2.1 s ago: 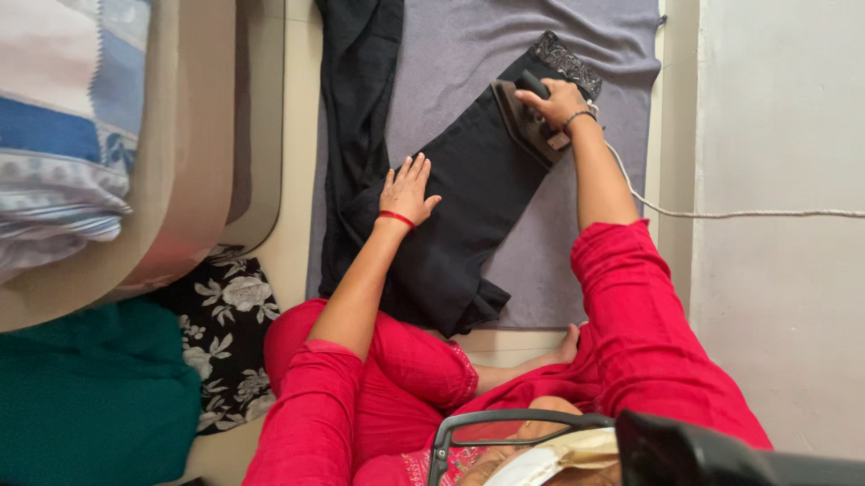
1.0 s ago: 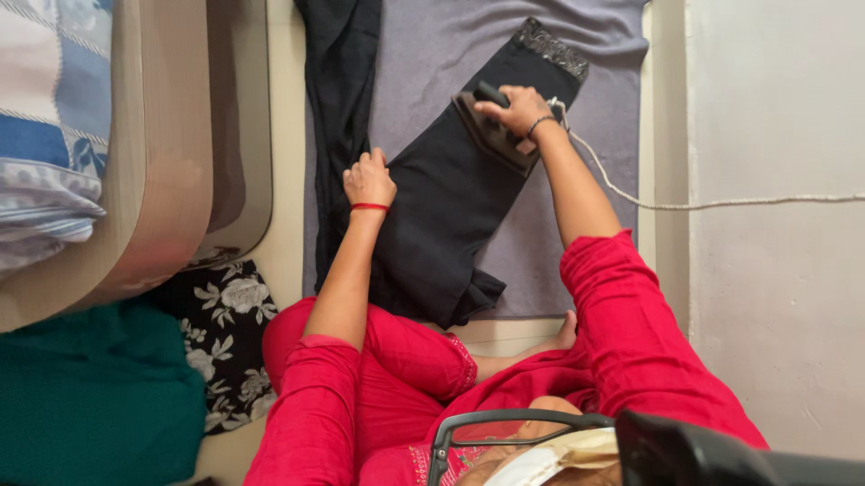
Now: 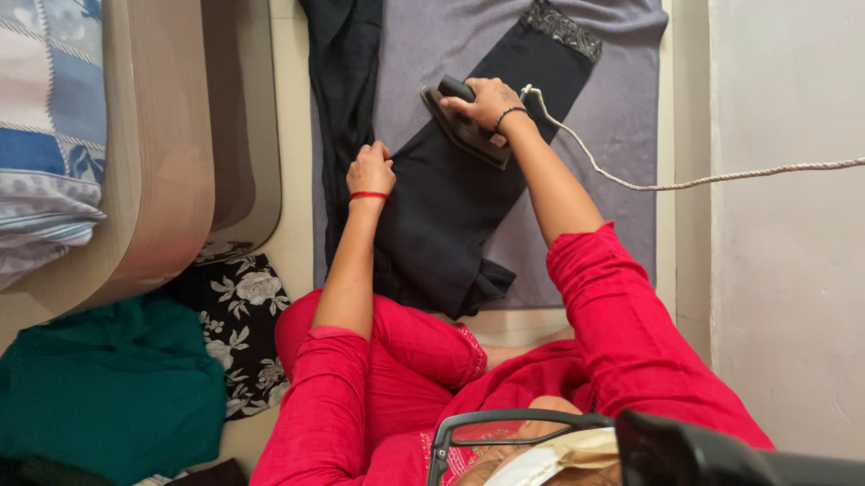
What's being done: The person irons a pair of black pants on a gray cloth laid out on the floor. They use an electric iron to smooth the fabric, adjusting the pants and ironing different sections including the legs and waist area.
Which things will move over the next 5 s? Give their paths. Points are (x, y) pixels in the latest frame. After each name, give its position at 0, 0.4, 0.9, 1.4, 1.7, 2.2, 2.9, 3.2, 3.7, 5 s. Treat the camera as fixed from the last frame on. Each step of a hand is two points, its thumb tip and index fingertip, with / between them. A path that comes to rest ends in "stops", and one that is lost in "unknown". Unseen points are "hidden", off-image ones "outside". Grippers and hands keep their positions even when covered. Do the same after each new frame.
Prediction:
black electric iron: (464, 121) (482, 163) (435, 146) (452, 197) (447, 177) (461, 161) (460, 133) (490, 105) (486, 148) (559, 82)
left hand: (391, 160)/(385, 155) (396, 169)/(386, 155) (396, 170)/(384, 153) (386, 166)/(377, 151) (388, 166)/(377, 151) (394, 139)/(384, 130) (424, 169)/(410, 135) (426, 190)/(415, 142) (407, 172)/(401, 129) (413, 162)/(413, 138)
right hand: (442, 103)/(465, 99) (462, 151)/(478, 141) (410, 131)/(432, 125) (430, 190)/(443, 173) (426, 163)/(445, 156) (439, 144)/(461, 138) (446, 111)/(465, 109) (472, 75)/(492, 78) (468, 131)/(490, 129) (553, 43)/(573, 52)

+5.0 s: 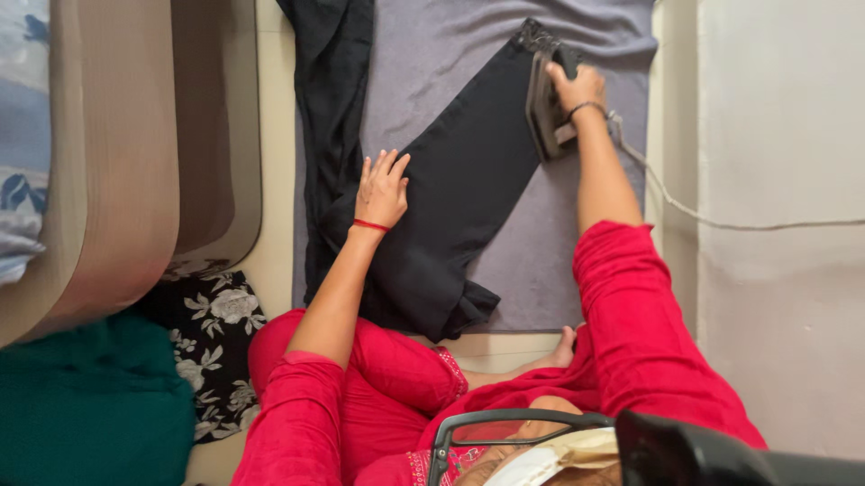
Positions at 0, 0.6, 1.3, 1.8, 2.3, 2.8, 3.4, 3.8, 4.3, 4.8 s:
black electric iron: (551, 103) (586, 168) (649, 212) (651, 229) stops
black pants: (419, 227) (419, 227) (426, 253) (428, 250) (436, 235) (477, 182) (466, 187) (485, 224) (461, 235) (457, 192)
left hand: (404, 179)/(405, 155) (399, 199)/(390, 168) (381, 208)/(375, 205) (526, 201)/(520, 179) (358, 224)/(324, 209) (400, 219)/(385, 210) (412, 226)/(376, 217) (426, 276)/(374, 239) (374, 178)/(326, 166) (343, 160)/(345, 163)
right hand: (547, 66)/(566, 75) (581, 135)/(595, 150) (653, 230)/(664, 225) (598, 247)/(616, 245) (496, 202)/(542, 197) (701, 48)/(733, 17) (469, 304)/(480, 260) (548, 327)/(533, 305) (469, 192)/(468, 181) (501, 131)/(510, 128)

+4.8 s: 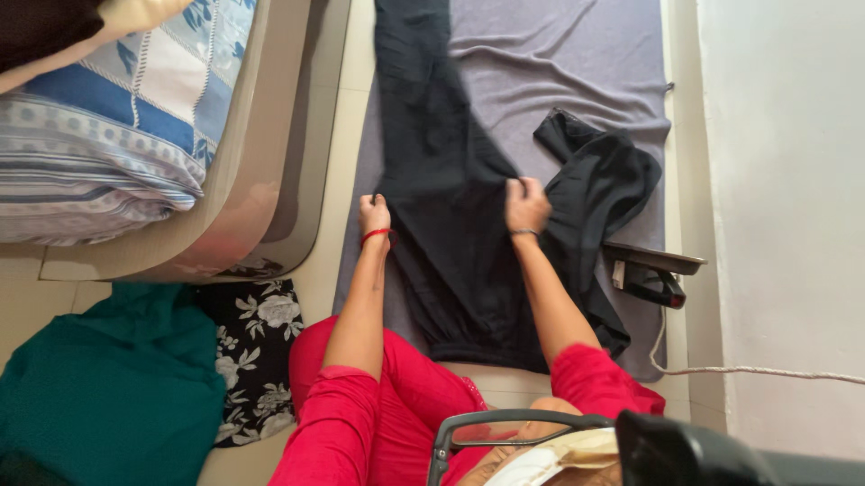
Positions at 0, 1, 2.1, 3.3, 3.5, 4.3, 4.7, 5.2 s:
black pants: (473, 229) (486, 281) (469, 273) (478, 229) (479, 220) (479, 228) (482, 243) (486, 252)
left hand: (378, 194)/(378, 198) (383, 187)/(374, 178) (390, 176)/(385, 167) (404, 170)/(402, 165) (404, 169)/(399, 164) (394, 196)/(384, 198) (399, 250)/(384, 239) (397, 251)/(384, 242)
right hand: (515, 179)/(522, 178) (447, 261)/(440, 260) (415, 15)/(426, 5) unknown

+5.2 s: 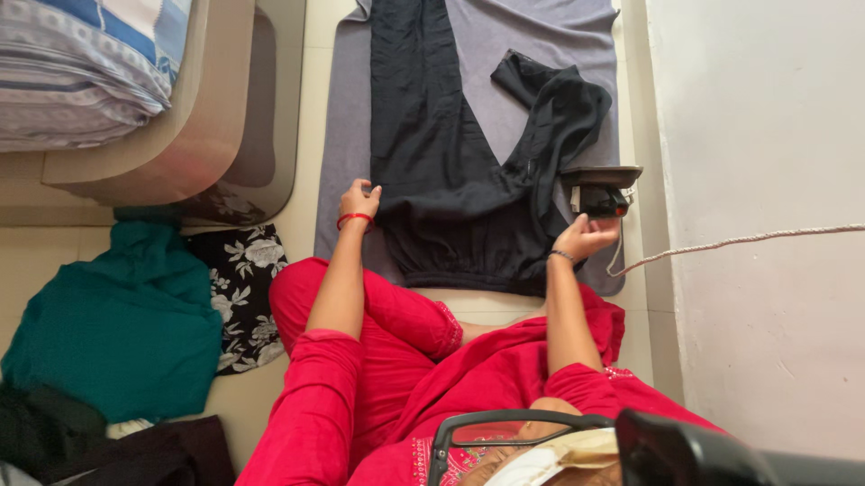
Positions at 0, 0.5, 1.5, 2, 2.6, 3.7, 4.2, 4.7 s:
black electric iron: (599, 190) (598, 156) (458, 134) (453, 127) (445, 116) (429, 75) (442, 97) (420, 71)
black pants: (459, 182) (453, 184) (431, 157) (426, 148) (423, 134) (423, 134) (423, 134) (425, 143)
left hand: (378, 188)/(366, 183) (375, 179)/(367, 177) (378, 101)/(363, 102) (353, 78)/(349, 85) (408, 71)/(405, 51) outside outside unknown
right hand: (584, 214)/(609, 216) (596, 149)/(620, 150) (452, 113)/(465, 111) (448, 103)/(460, 102) (438, 91)/(450, 91) (420, 49)/(431, 52) (434, 76)/(444, 84) (409, 47)/(421, 52)

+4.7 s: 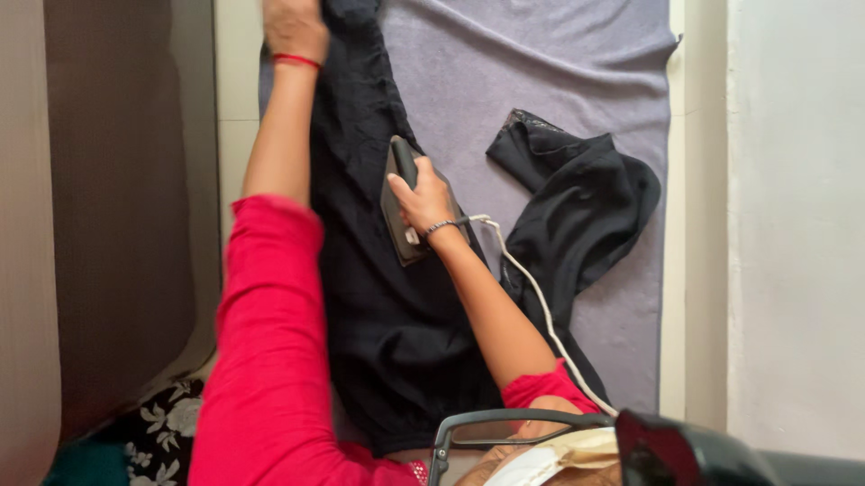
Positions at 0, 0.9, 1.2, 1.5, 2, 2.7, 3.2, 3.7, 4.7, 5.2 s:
black electric iron: (408, 198) (441, 241) (440, 230) (422, 196) (418, 180) (439, 176) (425, 117) (425, 207) (399, 118) (391, 214)
black pants: (422, 295) (429, 304) (431, 306) (426, 287) (426, 287) (434, 279) (432, 266) (430, 277) (432, 261) (435, 269)
right hand: (391, 177)/(408, 172) (430, 220)/(445, 216) (427, 208)/(441, 205) (408, 175)/(424, 162) (404, 154)/(416, 152) (426, 148)/(439, 141) (411, 81)/(422, 84) (413, 178)/(425, 176) (384, 79)/(397, 82) (379, 180)/(391, 183)

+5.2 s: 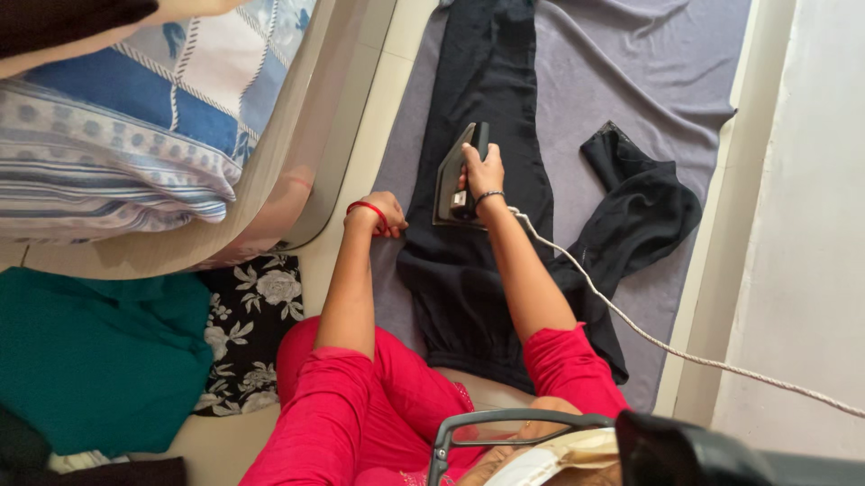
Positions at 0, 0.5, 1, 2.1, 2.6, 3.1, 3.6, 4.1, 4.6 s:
black electric iron: (464, 178) (463, 101) (452, 94) (427, 111) (461, 145) (510, 214) (510, 171) (523, 210) (537, 188)
left hand: (403, 225)/(398, 230) (403, 220)/(396, 226) (397, 222)/(391, 227) (376, 147)/(374, 139) (392, 156)/(391, 149) (446, 220)/(446, 180) (446, 225)/(432, 172) (442, 221)/(423, 170) (434, 214)/(408, 169)
right hand: (466, 143)/(473, 150) (464, 61)/(474, 71) (451, 56)/(462, 65) (420, 75)/(433, 75) (459, 112)/(467, 118) (520, 189)/(525, 193) (514, 143)/(518, 145) (531, 182)/(534, 188) (541, 160)/(545, 162)

